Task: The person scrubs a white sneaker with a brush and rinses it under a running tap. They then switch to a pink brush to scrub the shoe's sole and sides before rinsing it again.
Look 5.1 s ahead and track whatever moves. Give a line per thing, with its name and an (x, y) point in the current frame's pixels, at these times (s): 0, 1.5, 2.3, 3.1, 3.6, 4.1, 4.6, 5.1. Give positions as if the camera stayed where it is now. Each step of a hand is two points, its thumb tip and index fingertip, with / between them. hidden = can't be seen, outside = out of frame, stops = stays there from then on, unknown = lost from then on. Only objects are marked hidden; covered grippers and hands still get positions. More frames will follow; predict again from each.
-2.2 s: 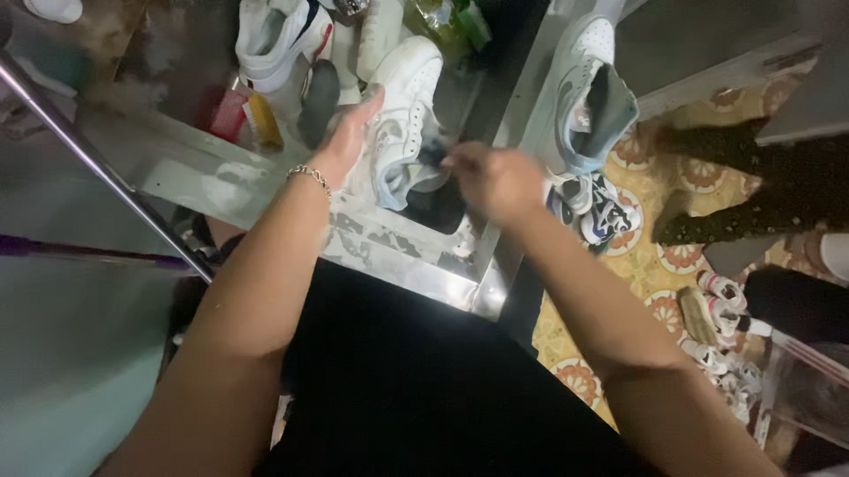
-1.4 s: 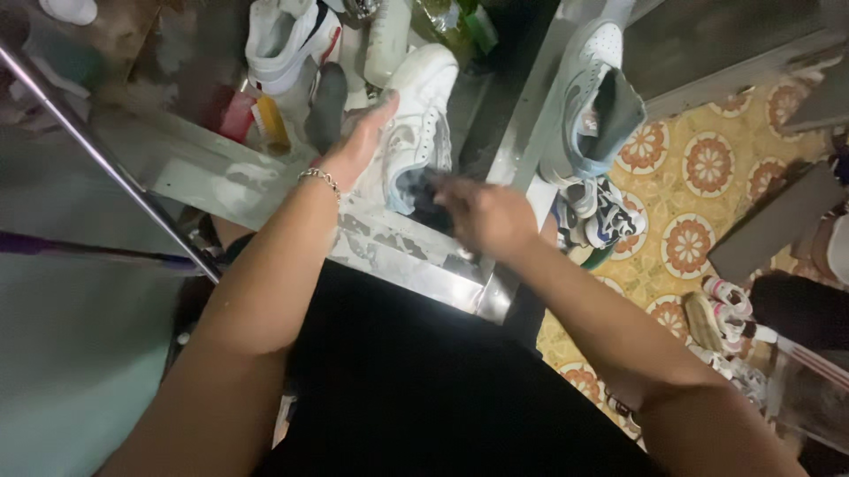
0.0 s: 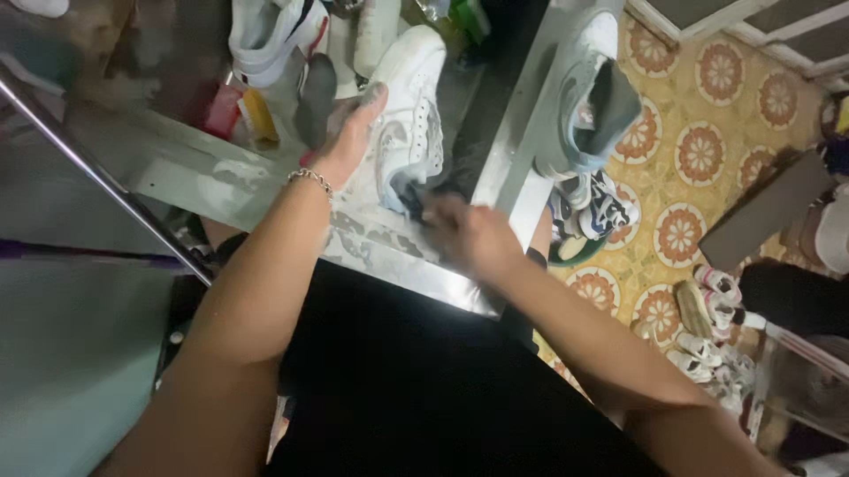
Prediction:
black scrubbing brush: (422, 201) (406, 204) (404, 192) (431, 174) (424, 186) (419, 189) stops
left hand: (382, 87)/(356, 119) (361, 92)/(368, 85) (362, 89)/(361, 91) (384, 88)/(389, 91) (381, 83)/(382, 97) (387, 91)/(387, 110) (389, 86)/(391, 95) (388, 88)/(391, 104)
right hand: (429, 230)/(430, 214) (420, 217)/(431, 238) (417, 203)/(412, 204) (453, 185)/(439, 183) (446, 202)/(435, 202) (432, 191)/(420, 174) (437, 229)/(434, 186) (446, 219)/(435, 177)

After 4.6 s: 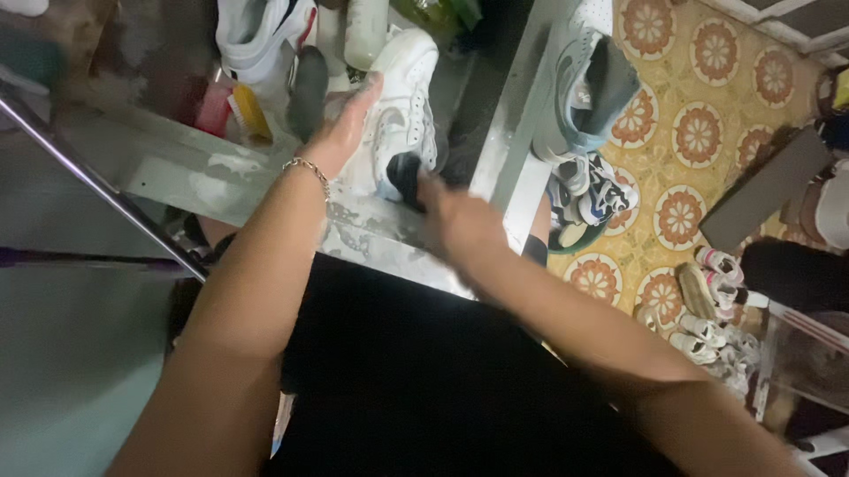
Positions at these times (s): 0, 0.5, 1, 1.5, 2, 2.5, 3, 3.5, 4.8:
white sneaker with light blue collar: (401, 114) (405, 114) (402, 112) (408, 119) (406, 109) (411, 112) (411, 117) (411, 107) (387, 64)
black scrubbing brush: (414, 180) (415, 178) (430, 135) (413, 190) (448, 140) (419, 187) (433, 166) (413, 183) (430, 33)
left hand: (377, 69)/(381, 80) (377, 72)/(381, 90) (379, 72)/(380, 87) (378, 75)/(379, 81) (377, 73)/(384, 83) (377, 72)/(387, 87) (380, 76)/(387, 106) (378, 72)/(388, 95) outside
right hand: (433, 216)/(429, 172) (442, 205)/(429, 163) (443, 160)/(433, 130) (427, 203)/(414, 180) (470, 175)/(450, 156) (438, 202)/(433, 192) (450, 176)/(442, 171) (434, 209)/(420, 187) (391, 66)/(394, 78)

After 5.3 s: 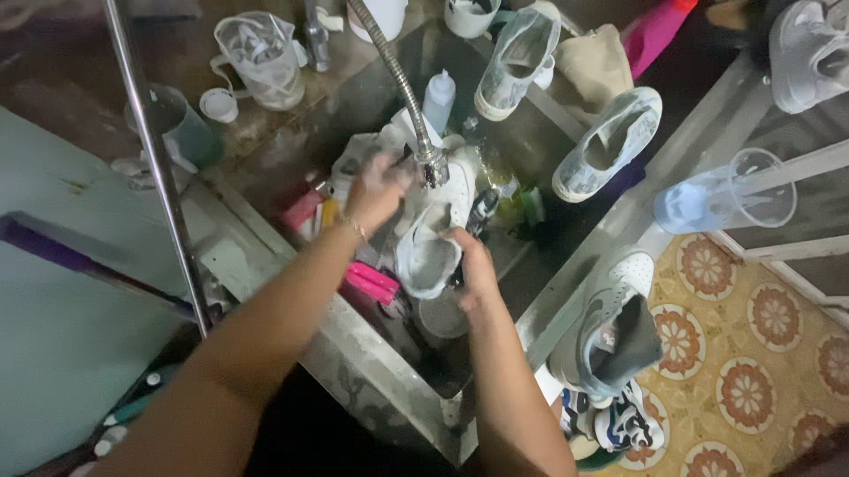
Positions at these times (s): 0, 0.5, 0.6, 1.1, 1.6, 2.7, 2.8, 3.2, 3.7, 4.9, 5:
white sneaker with light blue collar: (435, 228) (436, 217) (435, 218) (427, 230) (433, 214) (474, 184) (476, 182) (444, 204) (440, 196) (433, 202) (433, 205)
black scrubbing brush: (479, 219) (481, 205) (475, 205) (463, 217) (488, 206) (531, 195) (531, 194) (504, 193) (508, 195) (501, 183) (490, 174)
left hand: (411, 173)/(396, 160) (421, 229)/(411, 185) (416, 236)/(403, 188) (393, 265)/(393, 206) (412, 222)/(414, 191) (423, 184)/(421, 177) (432, 177)/(436, 167) (418, 198)/(429, 198) (425, 191)/(434, 198) (414, 173)/(425, 188) (416, 182)/(428, 199)
right hand: (432, 228)/(444, 234) (438, 240)/(457, 230) (435, 243)/(456, 231) (431, 264)/(455, 239) (447, 230)/(454, 226) (474, 219)/(490, 207) (475, 220)/(491, 207) (460, 223)/(473, 213) (465, 214)/(476, 216) (450, 204)/(465, 199) (443, 216)/(467, 213)

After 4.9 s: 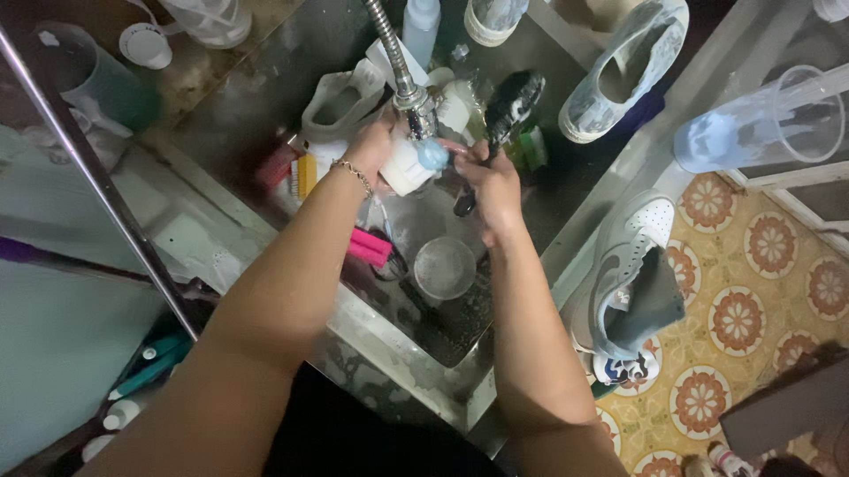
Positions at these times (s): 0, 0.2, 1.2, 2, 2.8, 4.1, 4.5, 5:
white sneaker with light blue collar: (422, 152) (422, 155) (429, 208) (415, 261) (430, 212) (395, 350) (389, 376) (389, 377)
black scrubbing brush: (501, 126) (487, 115) (522, 137) (572, 300) (528, 301) (465, 259) (455, 264) (504, 250)
left hand: (398, 118)/(412, 134) (401, 129)/(417, 147) (338, 2)/outside (339, 202)/(388, 184) (431, 269)/(437, 153) (401, 245)/(411, 248) (415, 261)/(420, 288) (414, 249)/(431, 287)
right hand: (442, 154)/(460, 148) (434, 169)/(462, 163) (439, 205)/(487, 188) (451, 349)/(510, 335) (461, 335)/(494, 349) (454, 292)/(477, 279) (476, 272)/(484, 275) (487, 239)/(496, 233)

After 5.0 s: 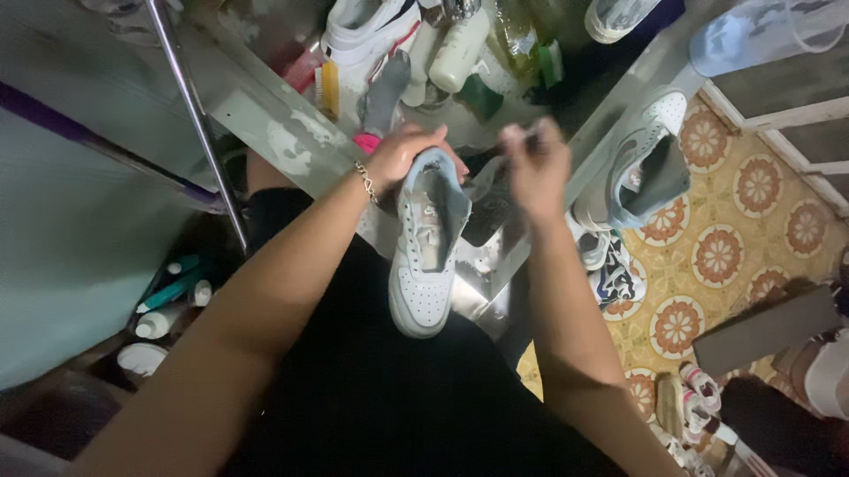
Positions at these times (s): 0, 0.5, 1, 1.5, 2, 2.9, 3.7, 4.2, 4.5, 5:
white sneaker with light blue collar: (427, 244) (432, 245) (434, 253) (432, 251) (432, 258) (429, 259) (431, 264) (439, 264) stops
black scrubbing brush: (528, 140) (454, 161) (471, 147) (453, 183) (456, 174) (457, 187) (493, 150) (470, 169) (482, 165) (468, 175)
left hand: (454, 124)/(465, 164) (440, 170)/(449, 149) (454, 169)/(446, 171) (456, 157)/(465, 154) (443, 175)/(444, 167) (443, 155)/(437, 159) (429, 182)/(425, 183) (448, 163)/(458, 148) (453, 181)/(453, 182) (447, 178)/(466, 165)
right hand: (513, 128)/(521, 126) (520, 75)/(498, 108) (544, 69)/(519, 84) (508, 96)/(499, 127) (525, 93)/(523, 124) (493, 108)/(483, 139) (546, 46)/(543, 77) (479, 50)/(494, 67) (498, 42)/(502, 44) (498, 85)/(491, 124)

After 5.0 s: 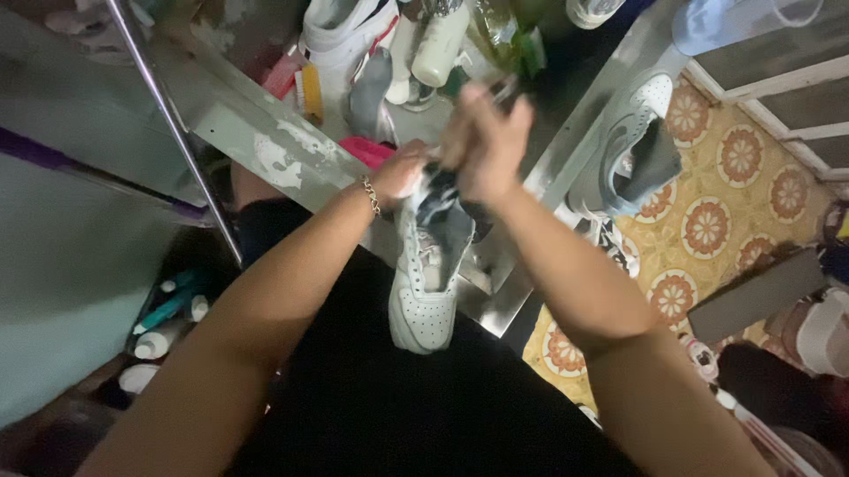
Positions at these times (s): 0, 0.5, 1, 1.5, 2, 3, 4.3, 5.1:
white sneaker with light blue collar: (428, 262) (423, 254) (422, 254) (417, 253) (412, 253) (418, 258) (402, 264) (414, 264)
black scrubbing brush: (444, 179) (444, 178) (477, 153) (465, 170) (450, 181) (474, 145) (411, 215) (478, 148)
left hand: (430, 175)/(448, 160) (434, 171)/(434, 166) (426, 161)/(420, 165) (430, 179)/(433, 163) (431, 150)/(431, 158) (440, 184)/(451, 176) (417, 176)/(429, 175) (428, 178)/(422, 183)
right hand: (466, 87)/(463, 126) (514, 91)/(493, 114) (559, 75)/(546, 104) (517, 108)/(517, 134) (452, 139)/(460, 168) (546, 63)/(544, 96) (461, 107)/(447, 139) (530, 62)/(528, 84)

